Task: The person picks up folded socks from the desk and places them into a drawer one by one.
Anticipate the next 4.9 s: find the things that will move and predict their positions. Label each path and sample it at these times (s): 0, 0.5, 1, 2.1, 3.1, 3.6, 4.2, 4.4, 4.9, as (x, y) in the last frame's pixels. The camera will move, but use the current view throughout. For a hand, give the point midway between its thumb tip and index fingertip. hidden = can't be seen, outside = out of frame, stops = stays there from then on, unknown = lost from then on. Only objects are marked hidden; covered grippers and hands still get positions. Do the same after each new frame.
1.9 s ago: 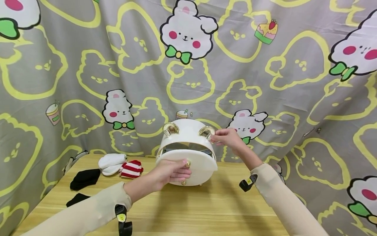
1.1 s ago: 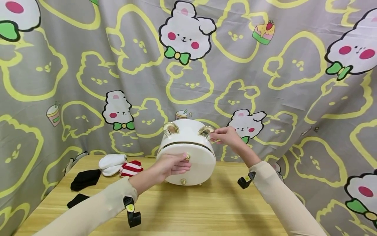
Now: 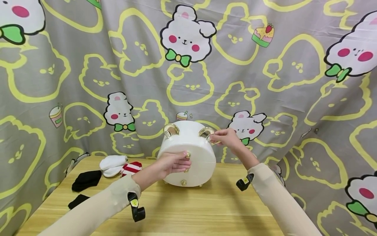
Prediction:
white rectangular drawer with gold knob: (194, 168) (194, 168) (188, 167) (186, 171) (186, 181) (187, 183) stops
left hand: (188, 156) (182, 168) (186, 172) (187, 179) (187, 197) (188, 201) (187, 210) (186, 215) (154, 145)

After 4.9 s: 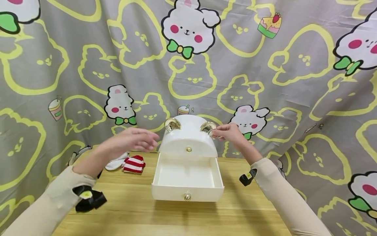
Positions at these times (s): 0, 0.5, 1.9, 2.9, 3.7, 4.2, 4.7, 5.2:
folded white socks: (115, 162) (115, 162) (114, 157) (116, 157) (114, 153) (116, 143) (136, 134) (165, 143)
left hand: (155, 140) (112, 135) (109, 152) (112, 155) (105, 147) (109, 137) (128, 127) (158, 134)

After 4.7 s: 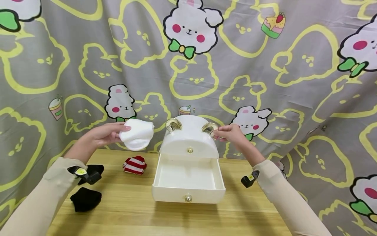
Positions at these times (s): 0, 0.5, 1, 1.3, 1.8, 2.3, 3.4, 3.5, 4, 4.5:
folded white socks: (137, 134) (166, 144) (191, 167) (195, 175) (199, 175) (203, 173) (202, 177) stops
left hand: (129, 127) (159, 134) (185, 156) (191, 167) (194, 172) (198, 172) (192, 176) (191, 176) (188, 172) (170, 153)

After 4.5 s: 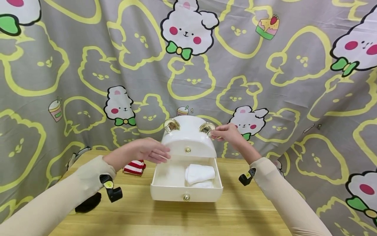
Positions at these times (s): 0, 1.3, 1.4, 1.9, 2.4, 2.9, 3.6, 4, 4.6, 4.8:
red and white striped socks: (134, 167) (134, 167) (134, 167) (135, 166) (136, 167) (138, 166) (139, 165) (139, 156) (145, 148) (146, 147)
left hand: (168, 152) (123, 156) (123, 158) (129, 162) (131, 163) (133, 164) (134, 162) (135, 152) (141, 141) (142, 139)

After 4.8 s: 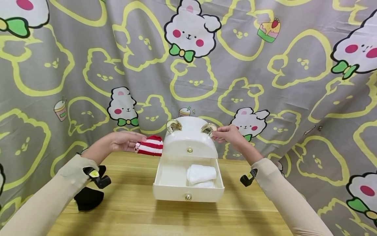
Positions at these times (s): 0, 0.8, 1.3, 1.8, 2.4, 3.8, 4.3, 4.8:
red and white striped socks: (150, 146) (167, 163) (177, 174) (177, 176) (177, 176) (181, 167) stops
left hand: (145, 139) (164, 153) (175, 166) (173, 170) (173, 172) (182, 200) (189, 200) (188, 195)

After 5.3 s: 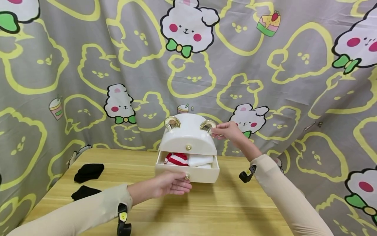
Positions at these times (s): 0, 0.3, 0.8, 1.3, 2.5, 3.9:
white rectangular drawer with gold knob: (187, 170) (188, 167) (187, 163) stops
white round-bottomed drawer with gold knob: hidden hidden (194, 175) (194, 175) (187, 173) (185, 189)
left hand: (188, 180) (188, 176) (188, 170) (188, 165) (186, 176) (184, 211)

